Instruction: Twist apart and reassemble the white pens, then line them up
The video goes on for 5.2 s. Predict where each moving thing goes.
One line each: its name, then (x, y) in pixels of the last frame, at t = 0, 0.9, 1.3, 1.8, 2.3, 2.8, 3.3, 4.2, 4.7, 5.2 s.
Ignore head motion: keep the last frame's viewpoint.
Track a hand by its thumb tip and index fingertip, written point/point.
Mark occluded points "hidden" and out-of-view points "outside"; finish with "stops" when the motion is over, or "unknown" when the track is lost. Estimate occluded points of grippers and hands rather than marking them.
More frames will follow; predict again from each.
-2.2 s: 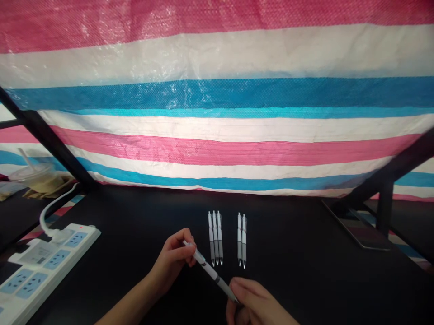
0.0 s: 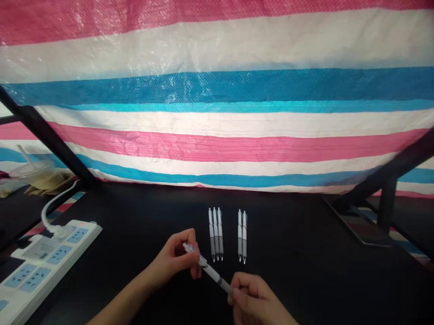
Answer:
white pen with grey grip: (211, 271) (210, 270) (210, 268) (211, 263) (214, 260) (203, 258) (205, 262) (202, 257) (201, 250) (206, 234)
left hand: (201, 253)/(191, 254) (201, 250)/(192, 253) (200, 249)/(192, 252) (202, 248)/(195, 251) (207, 249)/(206, 248) (203, 234)/(199, 216) (204, 236)/(200, 225) (200, 230)/(194, 219) (197, 226)/(191, 217) (211, 218)/(205, 205)
right hand: (230, 286)/(232, 301) (228, 275)/(223, 296) (224, 286)/(227, 296) (227, 276)/(226, 298) (232, 268)/(228, 303) (234, 274)/(213, 271) (232, 277)/(210, 276) (232, 276)/(210, 276) (233, 277)/(212, 279) (233, 286)/(217, 287)

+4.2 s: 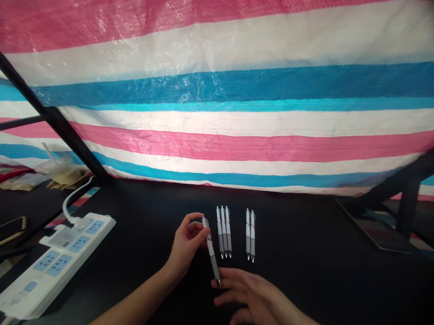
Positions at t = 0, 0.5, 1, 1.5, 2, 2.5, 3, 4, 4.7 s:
white pen with grey grip: (212, 253) (210, 247) (215, 232) stops
white pen with grey grip: (248, 235) (248, 235) (248, 235) (248, 234) (248, 254) (225, 257) (219, 263) (217, 266) (218, 267)
left hand: (210, 227)/(203, 217) (206, 223)/(200, 214) (219, 216)/(214, 203) (213, 241)/(211, 233) (195, 228)/(197, 236) (209, 233)/(211, 234) (206, 238)/(210, 244) (195, 243)/(199, 249) (194, 243)/(198, 248)
right hand: (242, 273)/(220, 272) (243, 274)/(221, 274) (243, 282)/(226, 283) (247, 260)/(238, 251) (259, 270)/(251, 268) (244, 273)/(247, 276) (228, 282)/(229, 304) (240, 266)/(241, 296) (240, 269)/(237, 289)

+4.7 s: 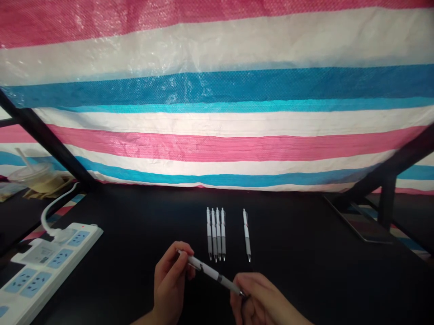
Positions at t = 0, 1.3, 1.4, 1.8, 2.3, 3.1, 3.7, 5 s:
white pen with grey grip: (211, 273) (209, 262) (212, 265) (213, 270) (212, 270) (210, 272) (214, 272) (209, 265)
left hand: (186, 250)/(191, 255) (173, 239)/(178, 244) (182, 244)/(186, 250) (198, 255)/(195, 263) (195, 258)/(193, 267) (194, 258)/(193, 267) (200, 262)/(199, 268) (207, 243)/(203, 225)
right hand: (233, 273)/(231, 294) (243, 277)/(250, 279) (238, 279)/(246, 281) (232, 280)/(231, 285) (234, 281)/(232, 280) (233, 275)/(233, 297) (238, 270)/(249, 304) (236, 285)/(214, 285)

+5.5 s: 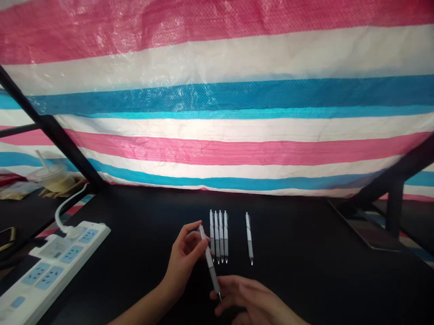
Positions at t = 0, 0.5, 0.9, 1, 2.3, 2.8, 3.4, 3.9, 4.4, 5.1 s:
white pen with grey grip: (211, 264) (207, 252) (207, 237) stops
white pen with grey grip: (250, 238) (250, 238) (250, 238) (250, 238) (216, 274) (217, 274) (217, 275) (216, 274) (217, 267) (218, 263)
left hand: (207, 240)/(202, 224) (206, 231)/(200, 214) (210, 215)/(206, 207) (208, 218)/(205, 210) (210, 277)/(209, 270) (203, 264)/(202, 272) (199, 269)/(202, 271) (199, 270)/(202, 271) (196, 264)/(199, 266) (193, 258)/(196, 260)
right hand: (238, 286)/(218, 281) (238, 281)/(219, 284) (237, 285)/(225, 285) (239, 271)/(233, 267) (246, 260)/(248, 298) (238, 278)/(235, 274) (240, 275)/(248, 294) (243, 264)/(252, 302) (245, 266)/(248, 277) (259, 259)/(264, 268)

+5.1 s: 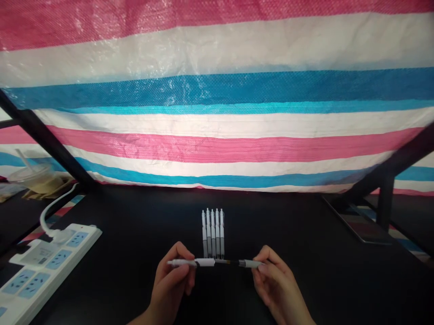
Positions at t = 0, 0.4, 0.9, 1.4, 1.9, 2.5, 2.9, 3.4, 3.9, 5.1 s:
white pen with grey grip: (214, 263) (216, 268) (215, 277) (211, 270) (212, 271) (212, 271) (207, 260) (202, 267) (202, 265) (197, 256)
left hand: (187, 259)/(191, 261) (195, 265)/(196, 267) (204, 274)/(199, 274) (199, 267)/(195, 269) (200, 264)/(197, 266) (202, 269)/(200, 271) (197, 245)/(204, 237) (200, 242)/(196, 227) (200, 241)/(197, 227) (196, 234)/(192, 218)
right hand: (255, 258)/(260, 266) (247, 266)/(249, 271) (243, 269)/(246, 306) (236, 275)/(231, 266) (237, 272)/(235, 294) (236, 274)/(237, 295) (224, 294)/(220, 294) (225, 286)/(219, 285) stops

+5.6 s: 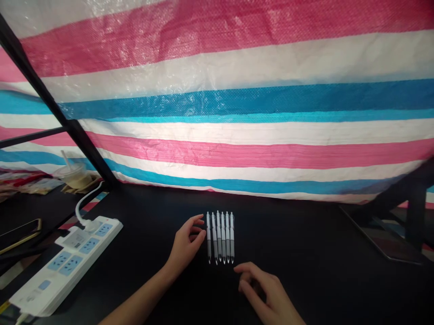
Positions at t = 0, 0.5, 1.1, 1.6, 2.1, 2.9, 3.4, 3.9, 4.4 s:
white pen with grey grip: (219, 237) (219, 237) (232, 239) (239, 244) stops
white pen with grey grip: (215, 237) (215, 237) (228, 240) (234, 244) stops
white pen with grey grip: (209, 237) (212, 238) (224, 239) (229, 243) stops
white pen with grey grip: (224, 237) (224, 237) (237, 240) (242, 245) stops
white pen with grey grip: (228, 237) (228, 237) (241, 239) (247, 244) stops
white pen with grey grip: (232, 237) (232, 237) (245, 239) (251, 244) stops
left hand: (205, 229)/(205, 216) (206, 242)/(213, 227) (212, 258)/(229, 242) (215, 262)/(235, 248) (214, 260)/(234, 248) (213, 253)/(228, 249) (208, 261)/(222, 261) (208, 249)/(219, 243) (213, 252)/(223, 246)
right hand: (239, 277)/(233, 274) (248, 262)/(240, 243) (250, 258)/(242, 242) (257, 254)/(248, 244) (261, 249)/(251, 243) (263, 250)/(255, 244) (263, 247)/(255, 242) (250, 279)/(228, 268) (234, 280)/(228, 278)

